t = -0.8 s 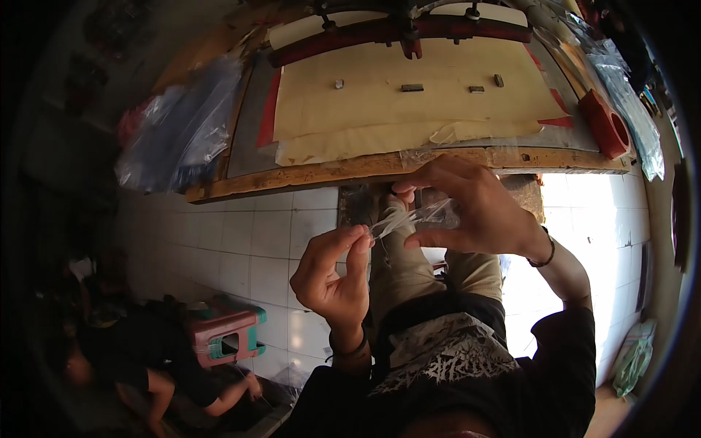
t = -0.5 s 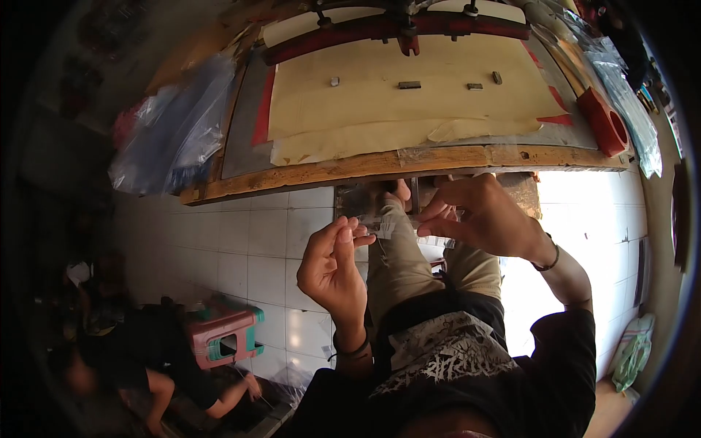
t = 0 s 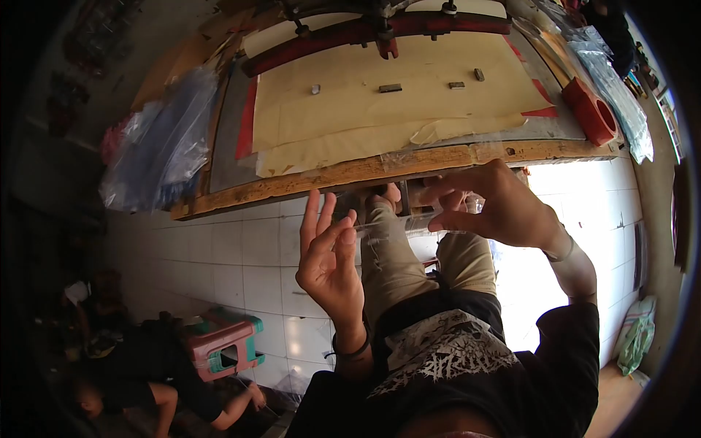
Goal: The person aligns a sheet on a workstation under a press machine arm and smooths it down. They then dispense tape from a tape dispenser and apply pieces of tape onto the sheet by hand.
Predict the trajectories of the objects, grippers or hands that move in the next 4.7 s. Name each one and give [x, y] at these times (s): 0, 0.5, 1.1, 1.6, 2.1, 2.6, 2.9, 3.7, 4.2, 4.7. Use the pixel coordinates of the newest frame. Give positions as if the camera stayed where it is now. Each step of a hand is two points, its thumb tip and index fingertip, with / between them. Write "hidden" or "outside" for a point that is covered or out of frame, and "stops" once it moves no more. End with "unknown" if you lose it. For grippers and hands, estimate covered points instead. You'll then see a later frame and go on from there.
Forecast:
strip of clear tape: [396, 222] [381, 141] [385, 147] [384, 146] [383, 145] [383, 146] [383, 146] hidden hidden [390, 154]
left hand: [339, 226]/[341, 211] [351, 154]/[341, 146] [359, 156]/[346, 151] [357, 153]/[347, 152] [354, 150]/[346, 149] [357, 154]/[345, 150] [357, 154]/[333, 140] [410, 187]/[398, 137] [397, 185]/[393, 156] [370, 197]/[358, 165]
right hand: [437, 225]/[433, 205] [429, 134]/[430, 133] [424, 139]/[423, 139] [421, 140]/[423, 136] [420, 132]/[423, 133] [416, 140]/[432, 134] [417, 141]/[437, 132] [420, 189]/[401, 135] [425, 181]/[403, 153] [444, 183]/[436, 147]

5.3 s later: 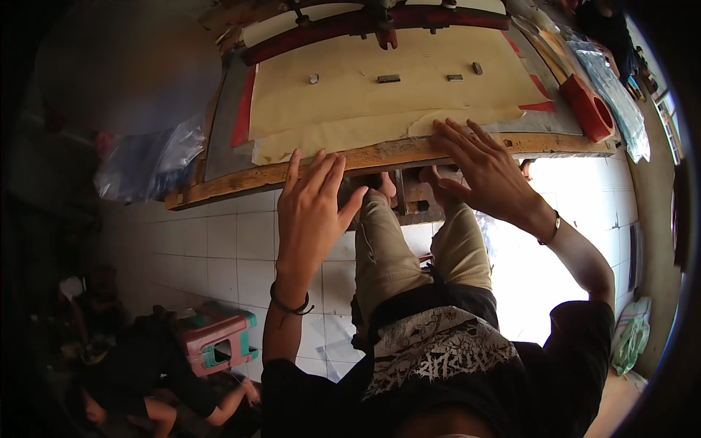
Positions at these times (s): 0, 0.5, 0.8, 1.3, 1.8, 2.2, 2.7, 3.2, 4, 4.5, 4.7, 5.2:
red tape dispenser with tape roll: [587, 107] [587, 107] [587, 107] [587, 107] [587, 107] [587, 107] [587, 107] [590, 106] [588, 106] [598, 174] [561, 192] [522, 217]
left hand: [364, 191]/[346, 150] [347, 191]/[332, 154] [352, 189]/[350, 164] [323, 193]/[314, 156] [385, 173]/[347, 121] [485, 181]/[457, 110] [497, 179]/[488, 128] [510, 168]/[495, 133] [494, 196]/[494, 134] [503, 224]/[503, 191] [525, 224]/[521, 178] [500, 250]/[498, 220]
right hand: [442, 181]/[428, 133] [426, 186]/[411, 137] [427, 181]/[406, 146] [443, 179]/[427, 143] [593, 117]/[598, 95] [592, 124]/[596, 98] [589, 117]/[593, 97] [582, 114]/[594, 101] [582, 117]/[590, 102] [571, 194]/[582, 174] [530, 234]/[551, 186] [505, 263]/[521, 228]

